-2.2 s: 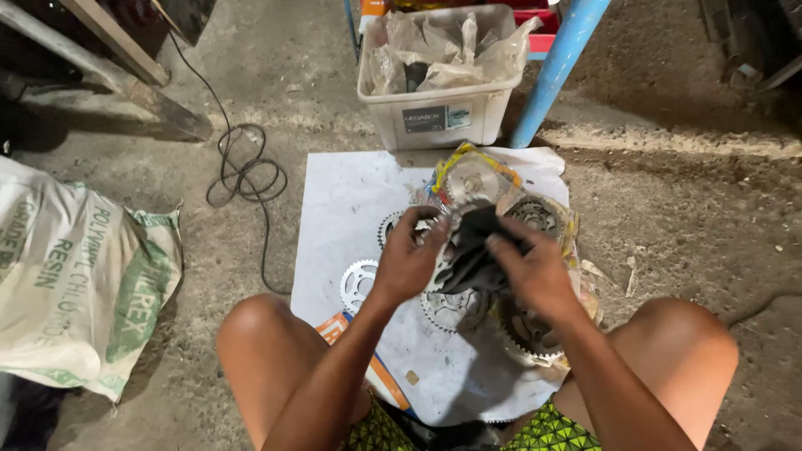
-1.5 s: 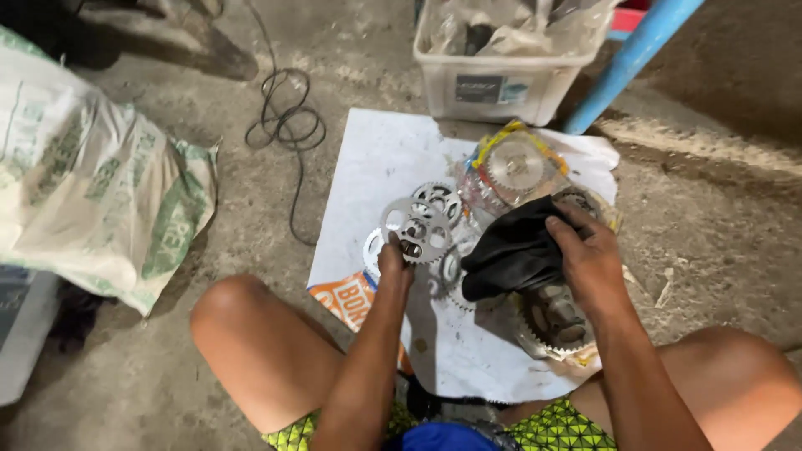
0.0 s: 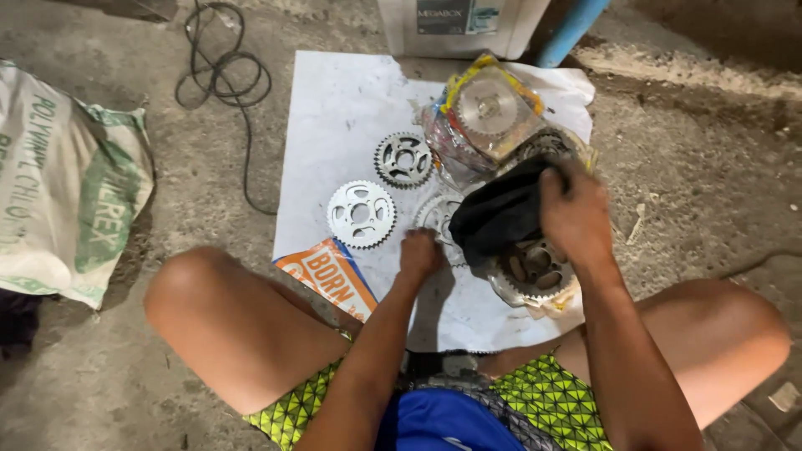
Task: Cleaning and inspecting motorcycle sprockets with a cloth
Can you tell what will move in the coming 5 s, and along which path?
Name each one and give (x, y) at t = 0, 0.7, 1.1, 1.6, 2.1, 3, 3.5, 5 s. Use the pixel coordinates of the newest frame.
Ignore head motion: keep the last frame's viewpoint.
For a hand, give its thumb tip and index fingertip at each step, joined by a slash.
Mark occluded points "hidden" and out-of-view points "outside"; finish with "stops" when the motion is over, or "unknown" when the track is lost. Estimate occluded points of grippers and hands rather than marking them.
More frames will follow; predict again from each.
black cloth: (504, 209) (635, 178) (653, 164) (607, 184) (553, 212) (545, 240) (525, 212) (609, 185)
large silver sprocket: (441, 223) (451, 216) (471, 180) (510, 148) (493, 207) (503, 194) (479, 200) (455, 147)
left hand: (436, 245)/(435, 237) (446, 247)/(446, 238) (464, 139)/(458, 155) (448, 104)/(472, 112) (455, 154)/(476, 175) (475, 148)/(479, 120) (432, 124)/(489, 166) (346, 118)/(449, 115)
right hand: (547, 170)/(546, 163) (746, 140)/(725, 141) (769, 114)/(745, 119) (662, 165)/(670, 161) (516, 184)/(517, 139) (574, 171)/(570, 172) (507, 207)/(519, 212) (715, 162)/(679, 143)

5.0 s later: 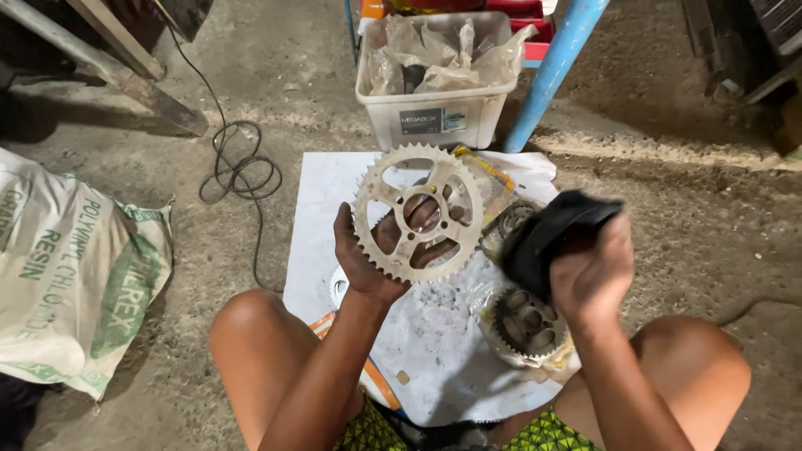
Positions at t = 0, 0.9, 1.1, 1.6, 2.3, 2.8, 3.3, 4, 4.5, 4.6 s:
black cloth: (551, 236) (486, 228) (539, 216) (506, 215) (506, 212) (536, 223) (525, 258) (523, 257) (507, 256) (500, 257)
large silver sprocket: (419, 213) (454, 236) (457, 251) (452, 248) (454, 245) (456, 246) (459, 251) (442, 237) (428, 221) (434, 224)
left hand: (331, 197)/(410, 189) (385, 236)/(435, 240) (391, 244)/(426, 254) (385, 243)/(428, 240) (390, 232)/(424, 242) (388, 226)/(441, 224) (383, 233)/(446, 225) (388, 230)/(435, 207) (343, 226)/(419, 197) (355, 224)/(420, 199)
right hand: (625, 211)/(596, 198) (465, 271)/(476, 221) (490, 243)/(517, 191) (480, 262)/(493, 218) (476, 253)/(487, 212) (528, 239)/(541, 206) (513, 234)/(531, 206) (517, 233)/(515, 232) (500, 240)/(497, 241) (492, 241)/(489, 240)

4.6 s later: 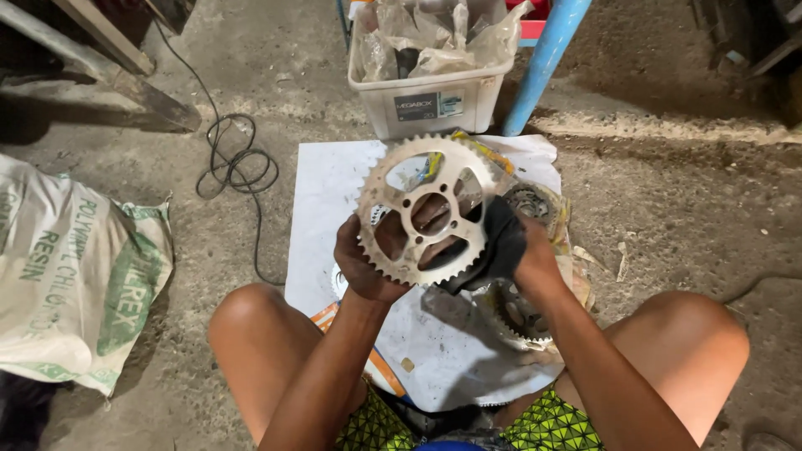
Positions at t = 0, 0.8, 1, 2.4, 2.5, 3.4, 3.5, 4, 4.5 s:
black cloth: (497, 244) (490, 243) (485, 244) (483, 255) (487, 253) (460, 251) (455, 261) (487, 256) (444, 252)
large silver sprocket: (429, 212) (425, 210) (423, 209) (444, 218) (431, 213) (439, 201) (441, 206) (428, 205) (400, 198)
left hand: (348, 214)/(414, 187) (350, 217)/(409, 187) (338, 226)/(402, 187) (362, 226)/(440, 205) (338, 220)/(422, 193) (421, 254)/(415, 216) (403, 245)/(428, 194) (340, 217)/(407, 174) (316, 209)/(380, 180)
right hand: (489, 228)/(486, 227) (489, 226)/(492, 214) (480, 224)/(474, 219) (474, 243)/(482, 231) (480, 238)/(480, 230) (445, 244)/(450, 245) (443, 250)/(449, 245) (499, 246)/(488, 247) (436, 275)/(429, 235)

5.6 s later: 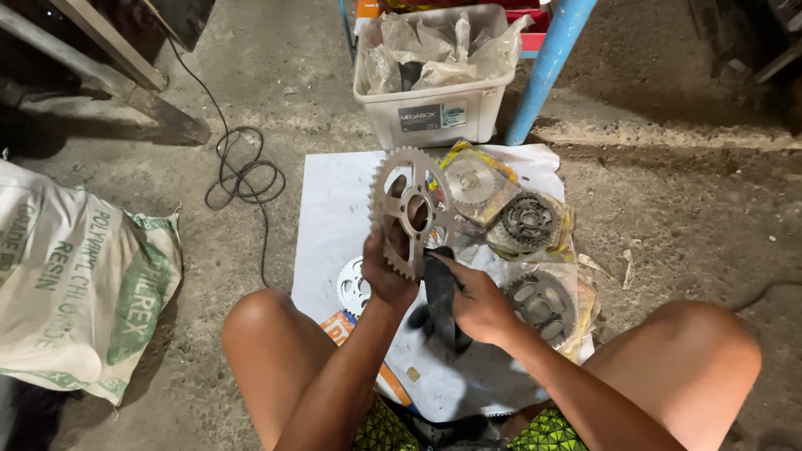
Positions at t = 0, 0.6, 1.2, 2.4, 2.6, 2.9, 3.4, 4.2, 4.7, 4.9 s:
black cloth: (440, 298) (472, 275) (437, 274) (429, 287) (439, 276) (428, 305) (519, 265) (515, 254) (514, 267) (510, 261)
large silver sprocket: (414, 213) (425, 217) (430, 224) (416, 212) (413, 211) (413, 215) (414, 217) (465, 264) (486, 219) (464, 224)
left hand: (371, 228)/(396, 194) (371, 223)/(406, 185) (372, 224)/(415, 199) (351, 213)/(385, 227) (339, 207)/(382, 225) (350, 211)/(390, 203) (336, 210)/(399, 190) (400, 235)/(440, 236) (450, 232)/(449, 231) (441, 237)/(446, 237)
right hand: (446, 283)/(421, 265) (498, 240)/(474, 260) (428, 287)/(424, 253) (430, 309)/(415, 272) (435, 298)/(424, 257) (427, 305)/(419, 266) (493, 257)/(514, 211) (516, 233)/(508, 224) (531, 223)/(520, 222) (534, 224)/(528, 233)

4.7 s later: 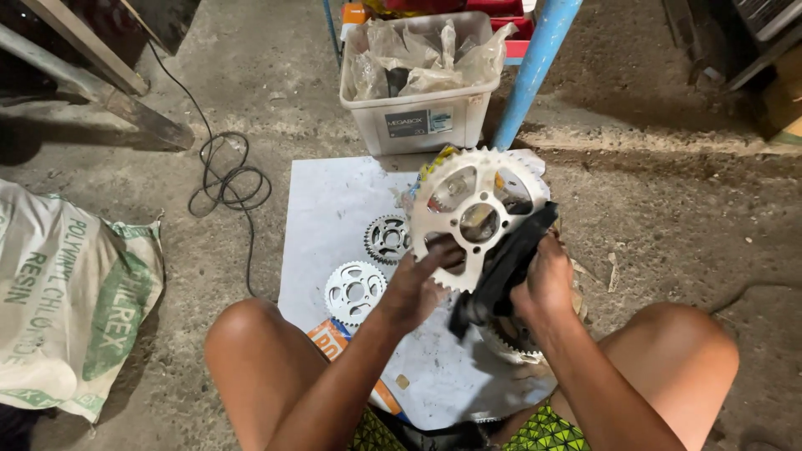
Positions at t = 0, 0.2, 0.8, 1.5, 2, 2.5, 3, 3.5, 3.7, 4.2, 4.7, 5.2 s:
black cloth: (506, 269) (503, 264) (503, 280) (494, 279) (494, 268) (493, 274) (499, 275) (493, 257) (489, 258) (513, 244) (497, 285) (495, 297)
large silver sprocket: (479, 222) (457, 226) (461, 250) (450, 262) (453, 264) (454, 266) (458, 273) (461, 268) (463, 269) (458, 264) (461, 280) (452, 299)
left hand: (444, 234)/(442, 232) (434, 239)/(439, 239) (435, 232)/(434, 252) (378, 219)/(414, 242) (392, 222)/(412, 244) (397, 222)/(416, 239) (400, 226)/(418, 244) (408, 224)/(418, 242) (413, 223)/(425, 238) (402, 222)/(415, 238) (417, 230)/(430, 246) (433, 243)/(449, 256)
right hand: (524, 226)/(513, 225) (527, 227)/(521, 236) (541, 219)/(530, 233) (508, 240)/(503, 239) (484, 249)/(499, 234) (482, 241)/(498, 237) (502, 237)/(507, 231) (468, 255)/(513, 219) (468, 253)/(513, 221) (516, 239)/(521, 214) (506, 256)/(507, 241) (493, 259)/(494, 257)

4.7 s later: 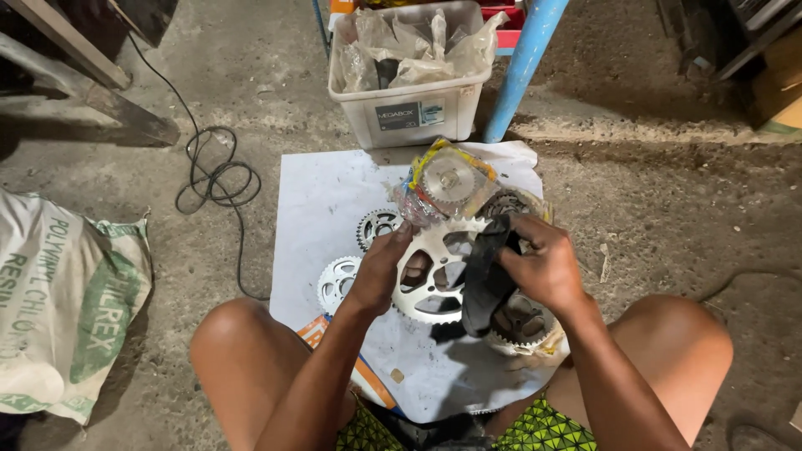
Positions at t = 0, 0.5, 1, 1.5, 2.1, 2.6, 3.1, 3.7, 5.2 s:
black cloth: (486, 276) (484, 288) (496, 281) (492, 273) (508, 281) (503, 274) (508, 272) (512, 296) (453, 252)
large silver sprocket: (450, 272) (441, 291) (444, 274) (442, 282) (448, 293) (450, 283) (450, 282) (453, 298) (438, 275)
left hand: (404, 222)/(418, 239) (421, 235)/(437, 248) (406, 224)/(422, 234) (411, 235)/(429, 231) (403, 237)/(434, 233) (404, 219)/(425, 226) (401, 225)/(420, 229) (416, 237)/(435, 236) (421, 233)/(448, 268)
right hand: (494, 246)/(495, 231) (482, 249)/(482, 247) (495, 245)/(493, 242) (483, 257)/(481, 248) (545, 252)/(480, 237) (525, 225)/(484, 222) (510, 218)/(484, 218) (518, 244)/(469, 206) (465, 263)/(453, 256)

